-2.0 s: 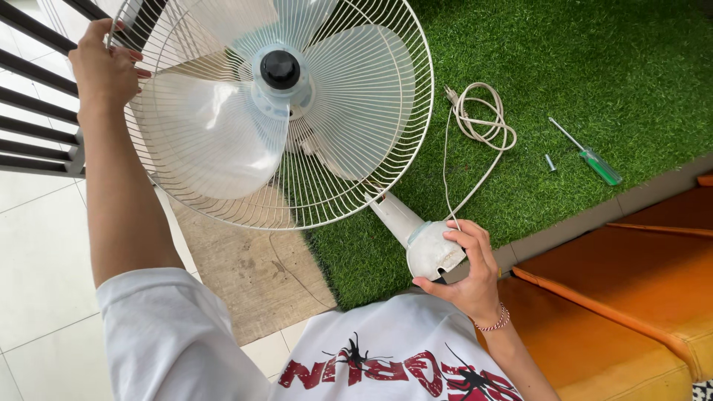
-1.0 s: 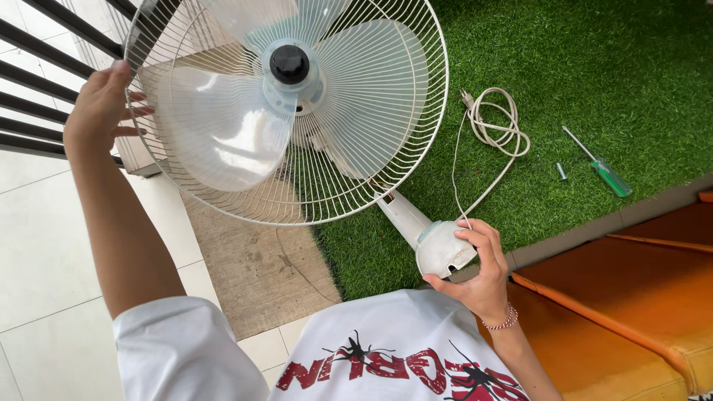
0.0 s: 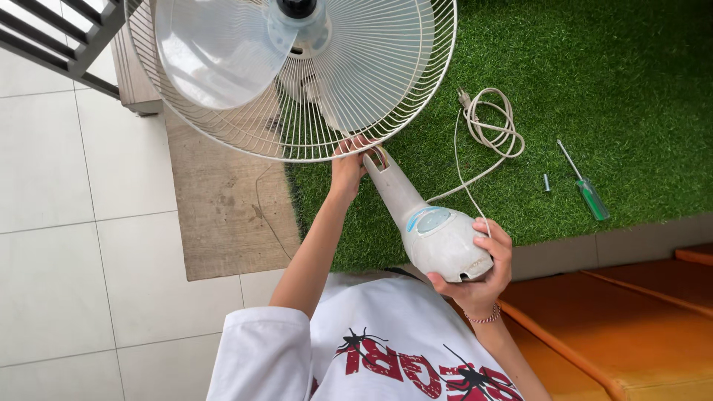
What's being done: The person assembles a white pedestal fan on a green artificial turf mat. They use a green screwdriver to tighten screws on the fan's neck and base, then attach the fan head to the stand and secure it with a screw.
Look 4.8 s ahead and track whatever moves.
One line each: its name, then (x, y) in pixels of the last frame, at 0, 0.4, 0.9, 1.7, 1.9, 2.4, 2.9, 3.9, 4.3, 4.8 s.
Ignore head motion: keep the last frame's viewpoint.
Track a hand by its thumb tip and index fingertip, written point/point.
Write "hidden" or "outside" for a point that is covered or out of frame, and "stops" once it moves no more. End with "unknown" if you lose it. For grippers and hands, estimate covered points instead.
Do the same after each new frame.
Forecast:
white fan head with wire cage: (299, 33) (302, 44) (308, 31) (326, 32) (326, 29) (326, 29) (327, 27) (342, 29) (349, 24) (350, 23)
white fan base with neck: (436, 234) (433, 229) (414, 230) (408, 221) (409, 225) (403, 232) (394, 224) (385, 209) (392, 208) (394, 202)
left hand: (358, 138)/(364, 140) (360, 147)/(361, 146) (364, 151)/(360, 148) (357, 139)/(360, 133) (358, 138)/(362, 136) (360, 139)/(363, 138) (357, 136)/(356, 135) (358, 97)/(376, 100) stops
right hand: (428, 272)/(478, 236) (422, 264)/(468, 228) (399, 257)/(447, 224) (403, 248)/(456, 212) (402, 251)/(457, 218) (391, 265)/(439, 235) (373, 267)/(446, 217) (358, 232)/(424, 212) (368, 227)/(440, 212) (374, 219)/(448, 203)

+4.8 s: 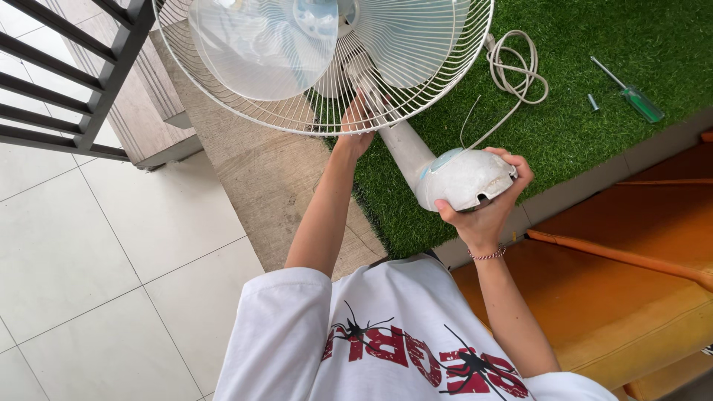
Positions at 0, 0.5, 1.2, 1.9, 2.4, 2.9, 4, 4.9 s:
white fan base with neck: (451, 176) (446, 162) (439, 144) (445, 139) (454, 135) (457, 129) (457, 126) (440, 131)
left hand: (359, 90)/(372, 88) (361, 87)/(375, 91) (362, 100)/(361, 98) (359, 105)/(367, 105) (349, 107)/(375, 107) (361, 118)/(349, 108) (334, 176)/(327, 160) outside
right hand: (438, 199)/(507, 159) (434, 179)/(498, 143) (424, 164)/(494, 119) (412, 172)/(484, 139) (427, 167)/(489, 139) (429, 163)/(489, 133) (432, 156)/(494, 124) (412, 166)/(478, 127)

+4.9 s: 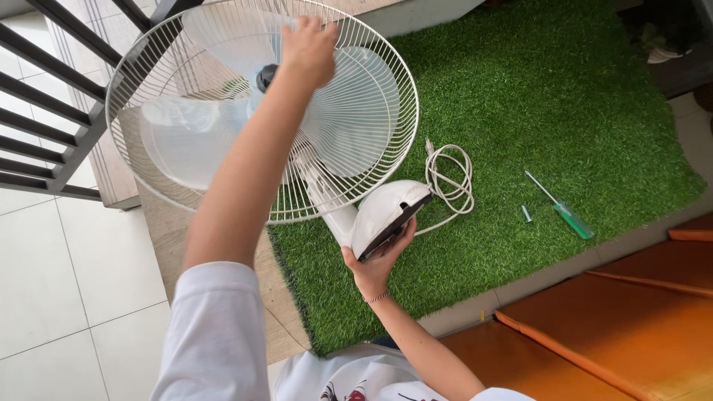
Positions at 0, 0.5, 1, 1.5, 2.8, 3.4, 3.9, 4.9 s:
white fan head with wire cage: (273, 106) (278, 106) (258, 129) (227, 205) (225, 196) (246, 178) (274, 128) (338, 161)
white fan base with neck: (377, 218) (384, 219) (382, 224) (390, 212) (388, 194) (405, 215) (412, 178) (501, 167)
left hand: (327, 58)/(330, 31) (161, 19)/(132, 21) (130, 102)/(148, 111) (138, 222)/(136, 225) (89, 52)/(104, 97) (116, 49)/(149, 93) (104, 56)/(149, 96) (159, 168)/(187, 194)
right hand: (345, 248)/(414, 219) (354, 245)/(420, 221) (360, 244)/(418, 201) (389, 223)/(403, 189) (414, 185)/(412, 155) (408, 181)/(404, 176) (432, 179)/(438, 144) (520, 189)/(547, 137)

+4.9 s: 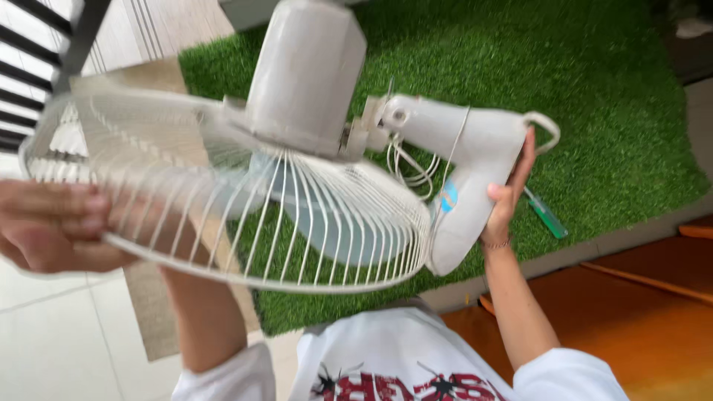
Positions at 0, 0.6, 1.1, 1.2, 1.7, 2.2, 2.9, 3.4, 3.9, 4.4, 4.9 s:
white fan head with wire cage: (278, 162) (285, 187) (285, 187) (285, 187) (285, 180) (289, 181) (287, 180) (285, 178) (285, 176) stops
white fan base with neck: (474, 162) (471, 171) (469, 166) (471, 166) (479, 151) (481, 152) (484, 149) (480, 150) (480, 148) stops
left hand: (32, 199)/(86, 216) (197, 235)/(139, 169) (302, 163)/(279, 46) (320, 149)/(316, 31) (350, 120)/(327, 36) (357, 125)/(366, 51) (369, 154)/(393, 97) (390, 157)/(391, 109) (355, 168)/(397, 54) (348, 175)/(344, 117) (354, 164)/(341, 106)
right hand: (490, 190)/(529, 128) (485, 201)/(521, 142) (485, 190)/(520, 129) (485, 188)/(521, 126) (498, 177)/(522, 110) (502, 166)/(520, 100) (498, 160)/(521, 93) (495, 161)/(518, 97) (490, 165)/(520, 94) (492, 167)/(525, 86) (484, 165)/(529, 99)

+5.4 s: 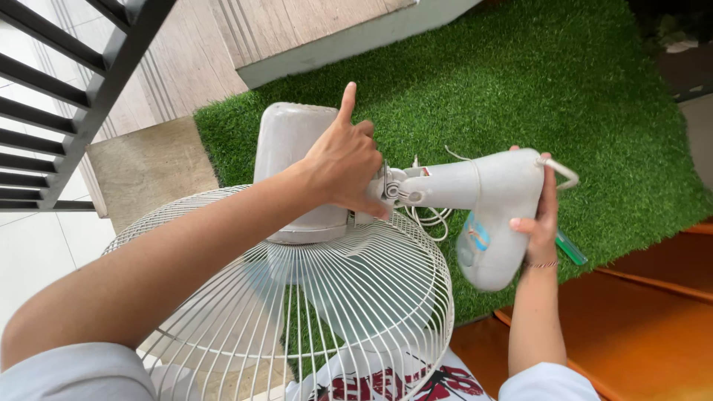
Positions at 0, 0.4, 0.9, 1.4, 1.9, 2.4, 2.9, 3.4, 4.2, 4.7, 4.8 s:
white fan base with neck: (500, 200) (526, 207) (523, 203) (523, 200) (524, 199) (494, 206) (482, 200) (483, 199) (481, 188) stops
left hand: (382, 224)/(346, 173) (382, 205)/(354, 137) (402, 241)/(405, 179) (396, 219)/(402, 176) (396, 214)/(420, 204) (380, 210)/(401, 154) (374, 218)/(373, 162) (382, 213)/(376, 163) (380, 207)/(376, 157) (391, 203)/(393, 152) (389, 203)/(393, 151)
right hand: (514, 224)/(543, 152) (543, 224)/(576, 156) (535, 223)/(567, 153) (540, 223)/(563, 146) (542, 223)/(554, 149) (511, 221)/(520, 153) (500, 213)/(519, 151) (500, 211)/(521, 147) (500, 201)/(515, 131) stops

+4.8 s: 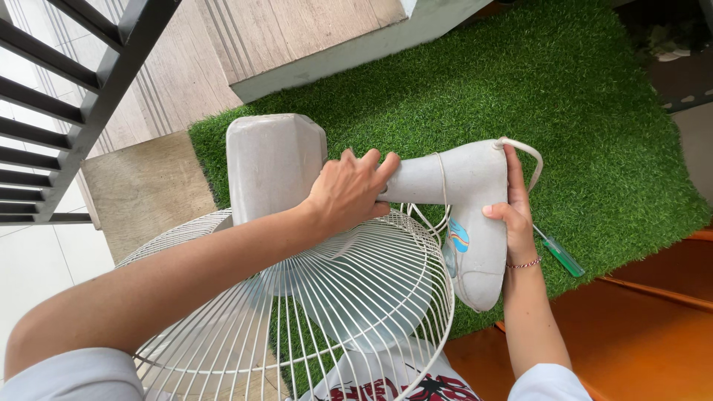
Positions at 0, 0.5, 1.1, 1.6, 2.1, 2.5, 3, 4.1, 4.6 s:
white fan base with neck: (474, 198) (475, 193) (478, 179) (470, 165) (464, 151) (460, 144) (459, 142) (456, 140) (456, 133)
left hand: (384, 213)/(387, 162) (336, 206)/(340, 124) (360, 210)/(341, 166) (353, 203)/(333, 162) (351, 198)/(328, 159) (345, 183)/(330, 150) (355, 187)/(347, 138) (355, 187)/(332, 138) (354, 193)/(330, 145)
right hand: (490, 210)/(506, 143) (493, 205)/(509, 137) (496, 195)/(501, 115) (489, 182)/(492, 103) (484, 166)/(483, 83) (480, 161)/(480, 74) (480, 157)/(477, 70) (472, 159)/(472, 68) (475, 152)/(467, 58)

